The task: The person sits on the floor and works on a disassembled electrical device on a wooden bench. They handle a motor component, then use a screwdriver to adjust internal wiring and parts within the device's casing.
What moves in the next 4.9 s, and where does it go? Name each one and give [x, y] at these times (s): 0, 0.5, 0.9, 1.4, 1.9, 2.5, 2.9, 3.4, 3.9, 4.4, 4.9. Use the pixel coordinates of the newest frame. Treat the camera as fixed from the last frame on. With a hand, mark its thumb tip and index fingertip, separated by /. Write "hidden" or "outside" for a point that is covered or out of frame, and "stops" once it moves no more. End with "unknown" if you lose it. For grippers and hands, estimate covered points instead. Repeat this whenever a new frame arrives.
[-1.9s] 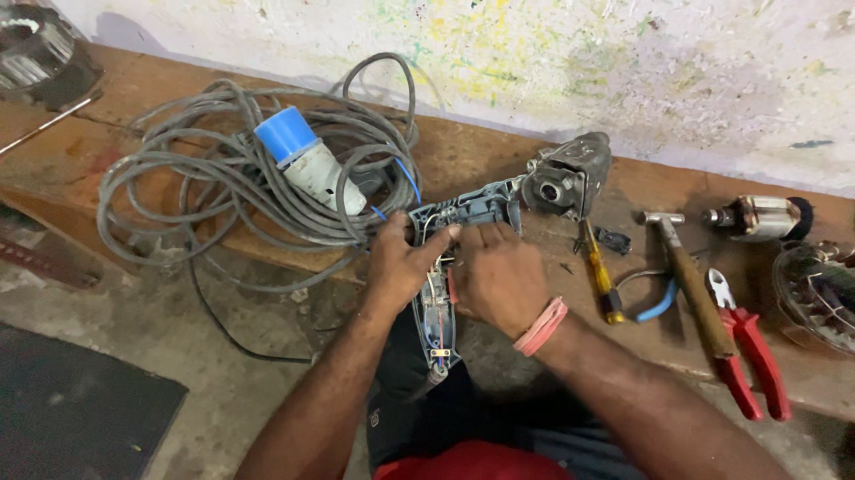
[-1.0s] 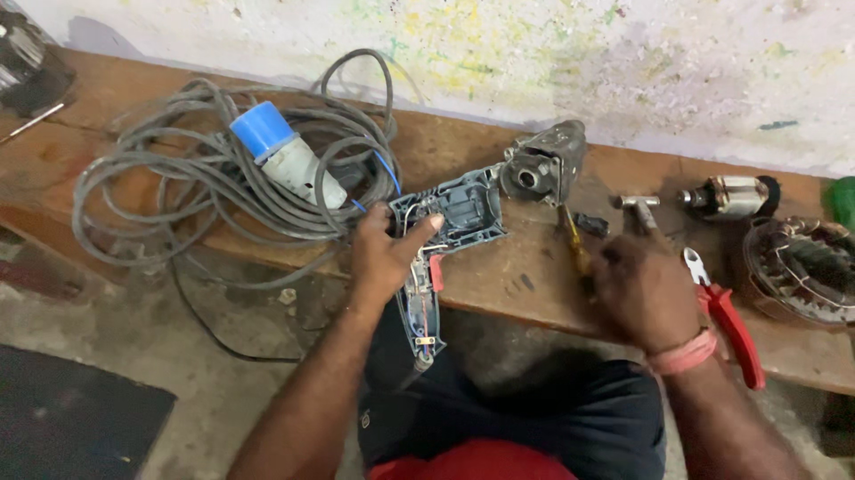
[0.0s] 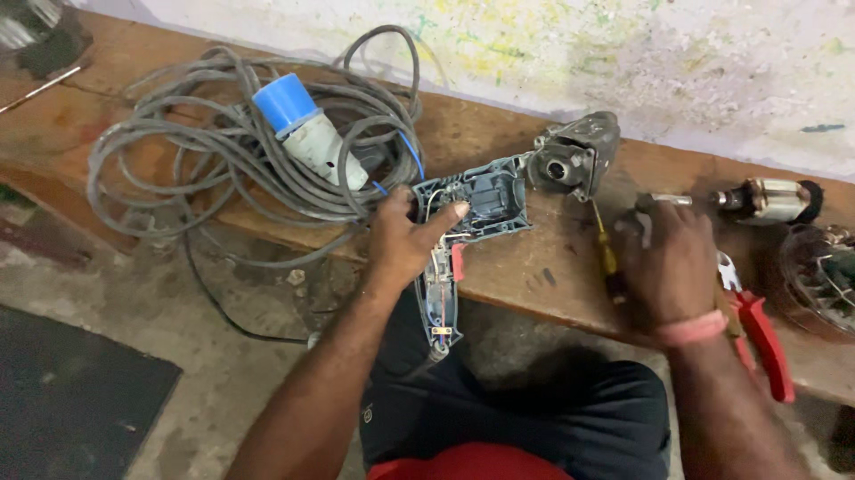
yellow-handled screwdriver: [608, 255] [626, 231] [614, 227] [617, 236] stops
small dark screw: hidden hidden hidden [583, 230] [592, 226] [603, 221] [612, 218] [629, 221] [614, 233] [603, 239] [481, 186]
left hand: [459, 210]/[439, 204] [455, 215]/[420, 178] [448, 208]/[433, 191] [430, 205]/[426, 189] [423, 208]/[420, 190] [426, 208]/[424, 189] [423, 209]/[421, 191] [420, 208]/[419, 189] [421, 212]/[418, 190] [421, 210]/[419, 187] [457, 222]/[434, 193]
right hand: [616, 231]/[634, 211] [619, 246]/[639, 242] [608, 250]/[628, 240] [629, 270]/[641, 262] [594, 258]/[594, 246] [566, 247]/[574, 237] [621, 224]/[615, 215] [644, 225]/[639, 218] [631, 228]/[629, 222] [615, 239]/[613, 229] [489, 198]/[491, 194]

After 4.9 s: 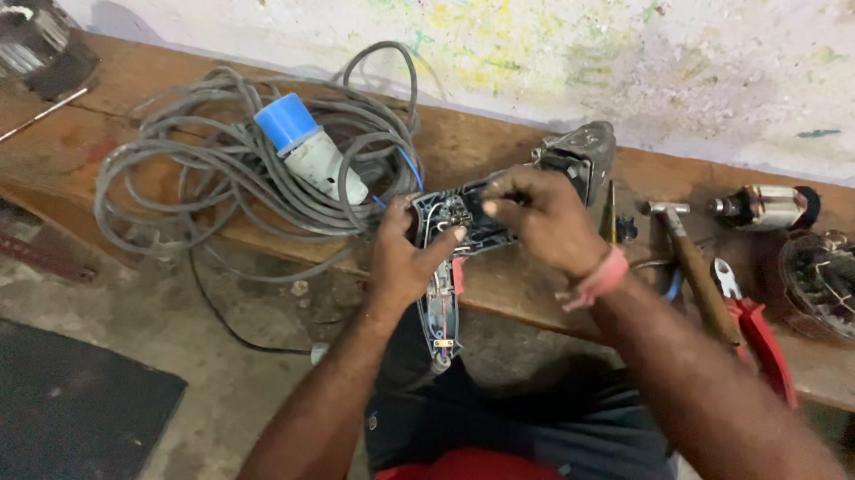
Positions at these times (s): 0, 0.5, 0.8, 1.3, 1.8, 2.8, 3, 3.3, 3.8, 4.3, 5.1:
small dark screw: [481, 196] [463, 193] [456, 196] hidden hidden hidden hidden hidden hidden hidden hidden
small dark screw: hidden hidden hidden hidden hidden hidden [578, 237] hidden hidden hidden [557, 221]
right hand: [489, 208]/[491, 204] [478, 201]/[476, 192] [466, 197]/[474, 188] [458, 202]/[469, 194] [452, 196]/[463, 187] [444, 192]/[464, 192] [580, 168]/[586, 173] [579, 227]/[588, 227] [569, 237]/[576, 237] [572, 254]/[582, 251] [569, 235]/[566, 227]

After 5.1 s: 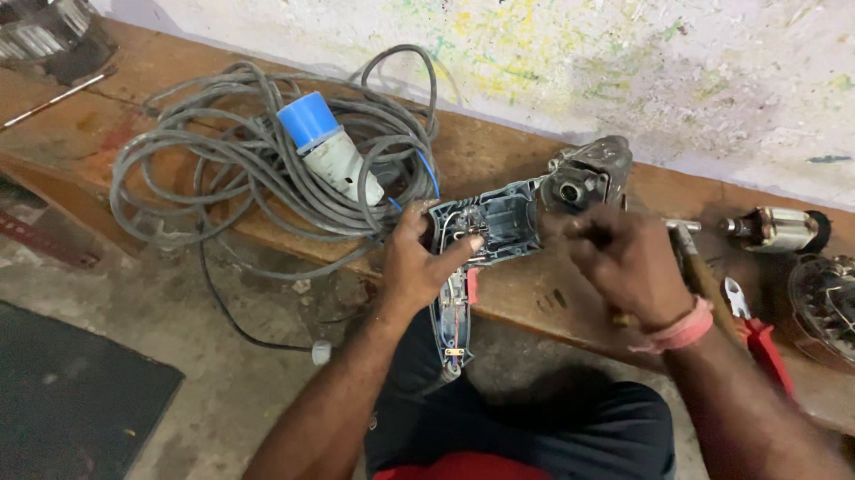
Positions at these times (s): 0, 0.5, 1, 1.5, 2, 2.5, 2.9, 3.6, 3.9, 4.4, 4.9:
yellow-handled screwdriver: [620, 313] [620, 313] [620, 313] [620, 313] [620, 313] [620, 313] [620, 313] [620, 313] [620, 313] [615, 262] [680, 254]
small dark screw: [566, 232] [468, 213] [466, 213] [462, 210] hidden hidden hidden hidden hidden hidden hidden
left hand: [476, 241]/[448, 207] [478, 245]/[447, 207] [477, 242]/[444, 206] [475, 241]/[449, 207] [469, 240]/[445, 210] [467, 240]/[438, 206] [464, 241]/[436, 209] [466, 239]/[432, 201] [465, 240]/[436, 204] [468, 237]/[438, 197] [471, 232]/[438, 195]
right hand: [577, 246]/[574, 238] [479, 217]/[471, 206] [474, 220]/[469, 204] [471, 220]/[470, 208] [462, 214]/[470, 206] [462, 222]/[467, 209] [460, 217]/[463, 202] [455, 223]/[459, 210] [459, 231]/[464, 213] [598, 284]/[627, 281] [666, 278]/[691, 259]

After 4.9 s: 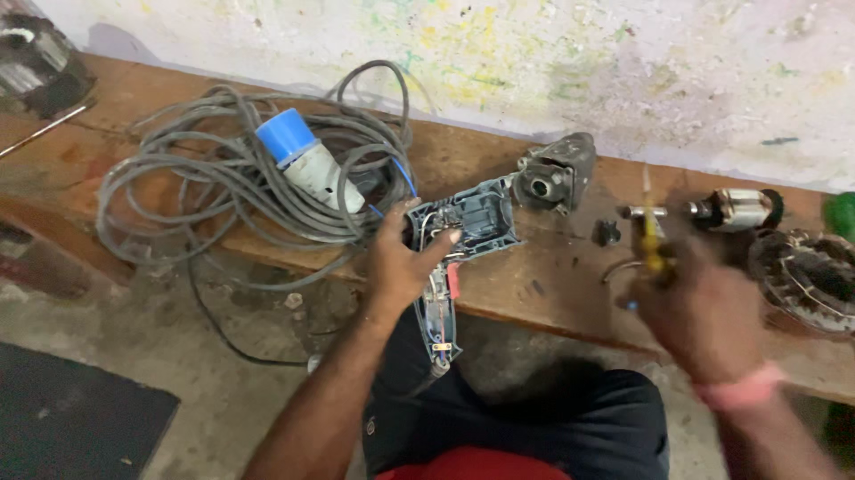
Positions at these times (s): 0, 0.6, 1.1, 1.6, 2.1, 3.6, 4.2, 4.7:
yellow-handled screwdriver: [652, 240] [539, 172] [499, 184] [507, 189] [511, 194] [481, 182] [472, 167] [456, 171]
left hand: [454, 234]/[420, 202] [454, 248]/[434, 207] [451, 249]/[432, 203] [450, 248]/[433, 208] [450, 249]/[431, 211] [447, 253]/[430, 216] stops
right hand: [643, 264]/[664, 245] [570, 168]/[577, 145] [528, 179]/[521, 164] [516, 187]/[508, 166] [504, 200]/[504, 188] [501, 185]/[485, 149] [486, 165]/[432, 136] [487, 180]/[430, 137]

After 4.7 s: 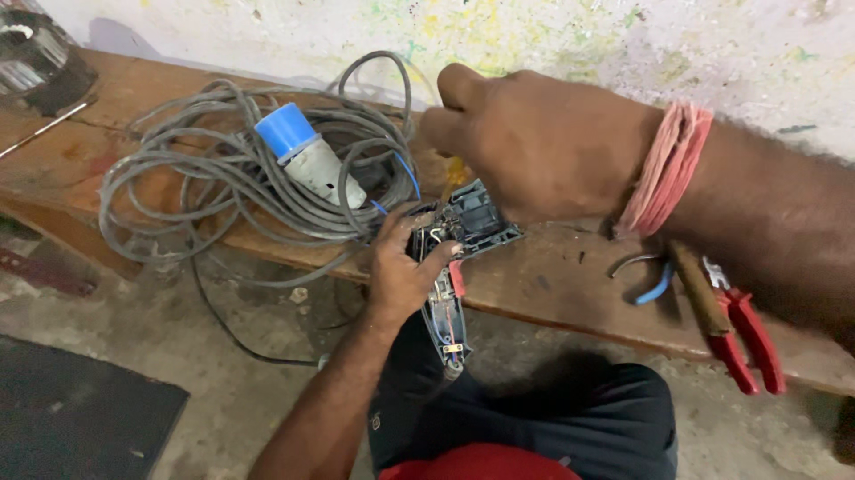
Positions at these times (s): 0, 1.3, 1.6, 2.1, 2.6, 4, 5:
yellow-handled screwdriver: [456, 172] [460, 181] [460, 172] [450, 182] hidden [447, 190] [456, 163]
right hand: [492, 174]/[433, 130] [492, 163]/[463, 127] [482, 173]/[430, 138] [470, 170]/[441, 135] [470, 168]/[448, 143] [470, 181]/[438, 138] [480, 180]/[454, 190]

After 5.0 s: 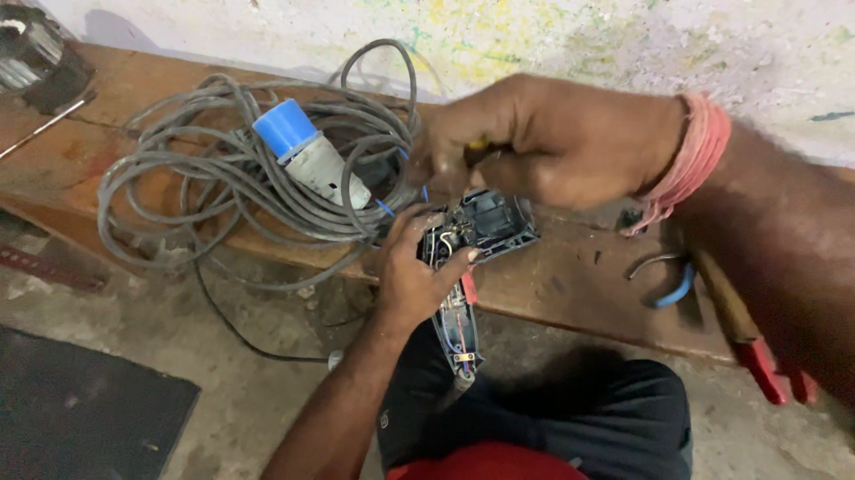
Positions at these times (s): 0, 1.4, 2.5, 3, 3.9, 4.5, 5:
yellow-handled screwdriver: [465, 163] [543, 235] [500, 233] [502, 227] [497, 221] [497, 221] [507, 214]
left hand: [472, 255]/[439, 217] [481, 260]/[445, 199] stops
right hand: [490, 179]/[463, 192] [569, 238]/[572, 199] [512, 250]/[463, 199] [476, 234]/[456, 144] [491, 228]/[475, 136] [490, 228]/[476, 132] [505, 210]/[507, 128]

